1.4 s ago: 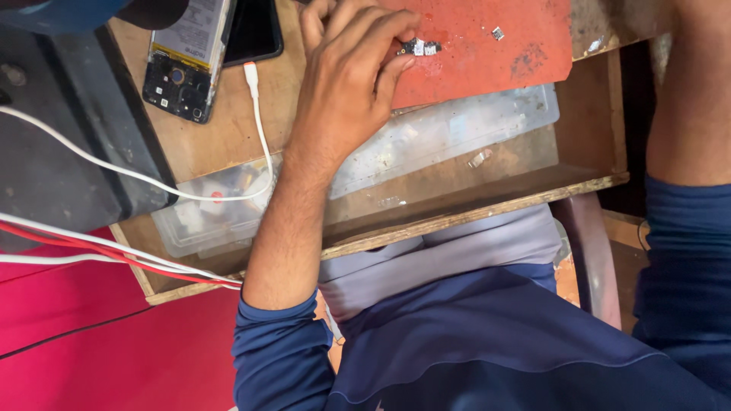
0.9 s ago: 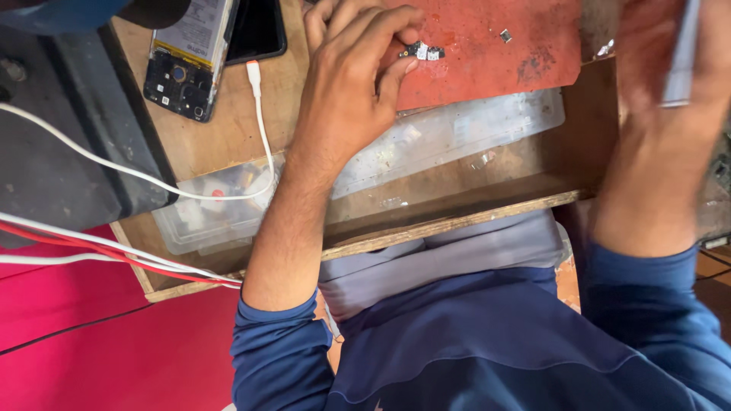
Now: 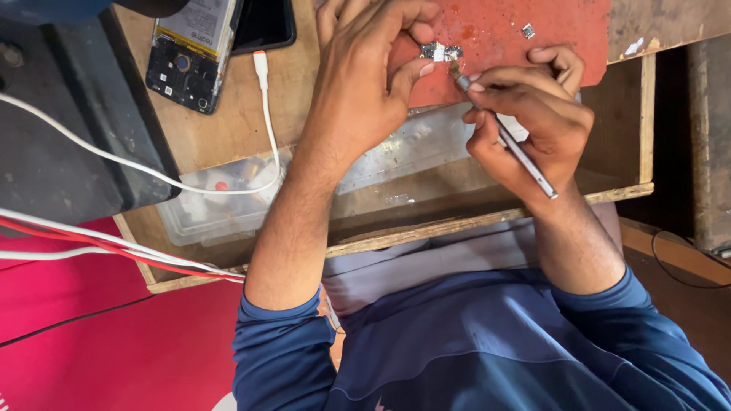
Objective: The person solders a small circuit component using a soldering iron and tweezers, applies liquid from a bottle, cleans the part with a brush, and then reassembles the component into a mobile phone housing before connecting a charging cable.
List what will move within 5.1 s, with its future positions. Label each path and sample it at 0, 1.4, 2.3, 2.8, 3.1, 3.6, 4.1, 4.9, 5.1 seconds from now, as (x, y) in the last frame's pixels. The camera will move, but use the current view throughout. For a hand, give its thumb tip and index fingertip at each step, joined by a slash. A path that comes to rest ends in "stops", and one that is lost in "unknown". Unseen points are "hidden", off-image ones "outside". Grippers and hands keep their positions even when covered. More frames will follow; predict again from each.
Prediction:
silver craft knife: (506, 134) (530, 115) (494, 80) (533, 77) (509, 73) (483, 74) stops
left hand: (426, 63)/(430, 16) (426, 58)/(415, 16) (435, 48)/(431, 21) (431, 46)/(428, 27) (438, 45)/(436, 21) (435, 46)/(430, 16) (432, 44)/(424, 15) (430, 39)/(421, 8) (430, 40)/(420, 9)
right hand: (481, 113)/(474, 96) (513, 83)/(490, 72) (466, 75)/(467, 64) (503, 66)/(500, 59) (480, 73)/(476, 58) (465, 76)/(464, 63) (461, 78)/(463, 61) (464, 78)/(470, 67) (459, 80)/(464, 63)

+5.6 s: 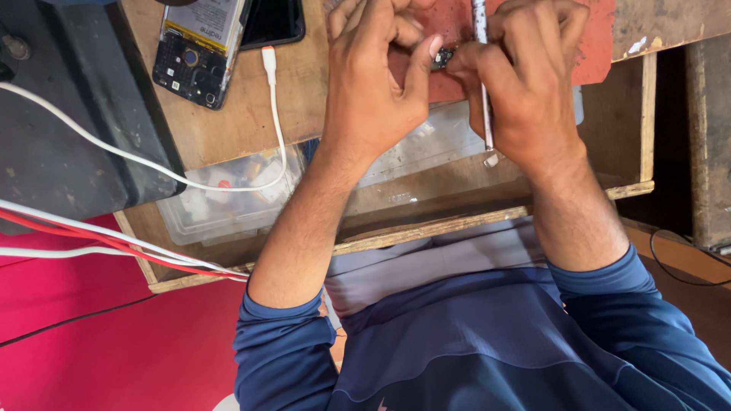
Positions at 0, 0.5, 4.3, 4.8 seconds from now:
small circuit board: (443, 57) (451, 49) (450, 34) (451, 30)
silver craft knife: (483, 71) (647, 88) hidden hidden
left hand: (434, 38)/(421, 6) (429, 30)/(421, 5) (430, 53)/(436, 25) (421, 47)/(432, 27)
right hand: (465, 77)/(464, 65) (595, 57)/(610, 45) unknown

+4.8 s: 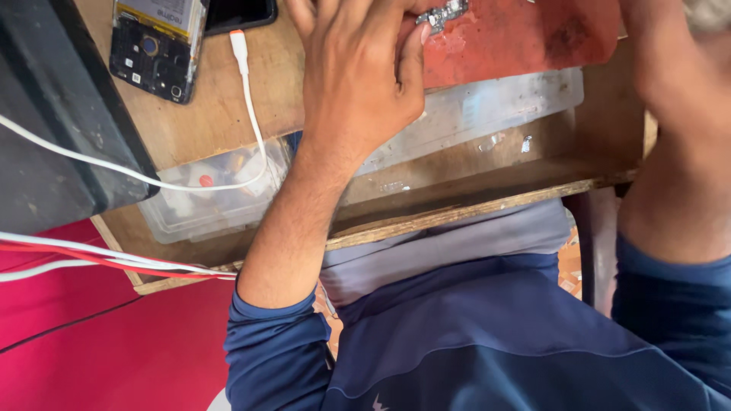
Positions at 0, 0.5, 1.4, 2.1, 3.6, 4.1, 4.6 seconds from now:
small circuit board: (443, 14) (446, 16) (442, 18) (448, 39) stops
grimy plastic squeeze bottle: hidden (594, 68) (582, 75) (586, 103) hidden hidden hidden
left hand: (411, 34)/(422, 11) (398, 37)/outside (435, 37)/(433, 10) (413, 60)/(431, 26) (442, 54)/(435, 32) stops

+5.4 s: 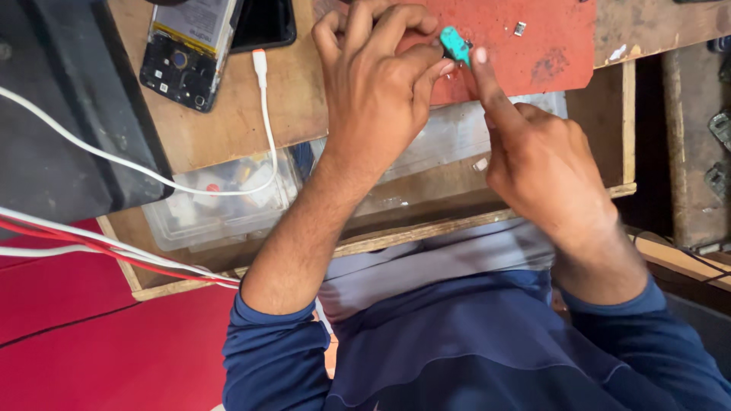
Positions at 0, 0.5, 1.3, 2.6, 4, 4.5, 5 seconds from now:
small circuit board: (452, 54) (447, 46) (451, 39) (450, 42) (448, 40) stops
green toothbrush: (461, 55) (460, 63) (472, 80) (463, 70) (654, 43) (456, 71) (443, 45)
left hand: (448, 64)/(437, 58) (443, 55)/(433, 56) (435, 56)/(427, 54) (446, 62)/(435, 61) (457, 64)/(433, 46) (436, 65)/outside (429, 71)/outside
right hand: (498, 137)/(482, 56) (493, 152)/(484, 53) (505, 168)/(496, 80) (488, 153)/(484, 70) (643, 75)/outside (488, 148)/(477, 70) (471, 145)/(460, 61)

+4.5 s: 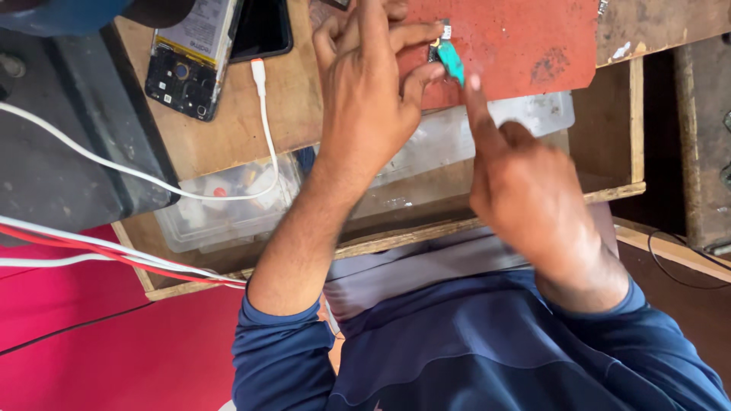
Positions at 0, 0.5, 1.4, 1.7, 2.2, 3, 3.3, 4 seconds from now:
small circuit board: (440, 39) (444, 39) (443, 56) (442, 52) (447, 42) (451, 41) (446, 41) (446, 29)
green toothbrush: (456, 71) (443, 44) (452, 54) (454, 53) (462, 72) (451, 69) (468, 54) (475, 38)
left hand: (436, 64)/outside (429, 71)/outside (428, 60)/outside (432, 61)/outside (409, 73)/outside (414, 79)/outside (410, 77)/outside (455, 54)/(432, 37)
right hand: (486, 148)/(476, 71) (469, 144)/(460, 61) (483, 150)/(476, 71) (485, 148)/(480, 66) (496, 156)/(484, 72) (482, 160)/(476, 74) (492, 157)/(493, 71) (506, 106)/(493, 40)

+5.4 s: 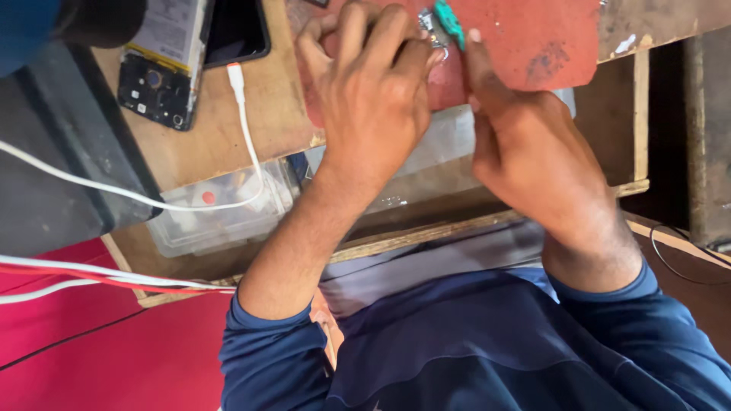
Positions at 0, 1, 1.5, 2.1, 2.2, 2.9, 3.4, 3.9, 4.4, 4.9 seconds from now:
small circuit board: (431, 31) hidden hidden (436, 38) (452, 38) (450, 25) (462, 46) (445, 36) (433, 32) (445, 37)
green toothbrush: (455, 31) (461, 40) (466, 36) (464, 41) (446, 46) (494, 43) (482, 9) (471, 14) (463, 43) (453, 21)
left hand: (430, 58)/(422, 51) (419, 56)/(416, 46) (419, 52)/(410, 46) (425, 52)/(415, 39) (426, 59)/(423, 49) (422, 61)/(420, 33) (439, 60)/(453, 16) (461, 56)/(440, 4) (452, 55)/outside (446, 56)/outside
right hand: (482, 116)/(471, 33) (491, 127)/(476, 56) (485, 126)/(481, 51) (489, 126)/(477, 51) (478, 125)/(464, 48) (515, 136)/(505, 56) (514, 84)/(515, 10) (501, 96)/(490, 22) (513, 116)/(481, 45) (505, 122)/(485, 35)

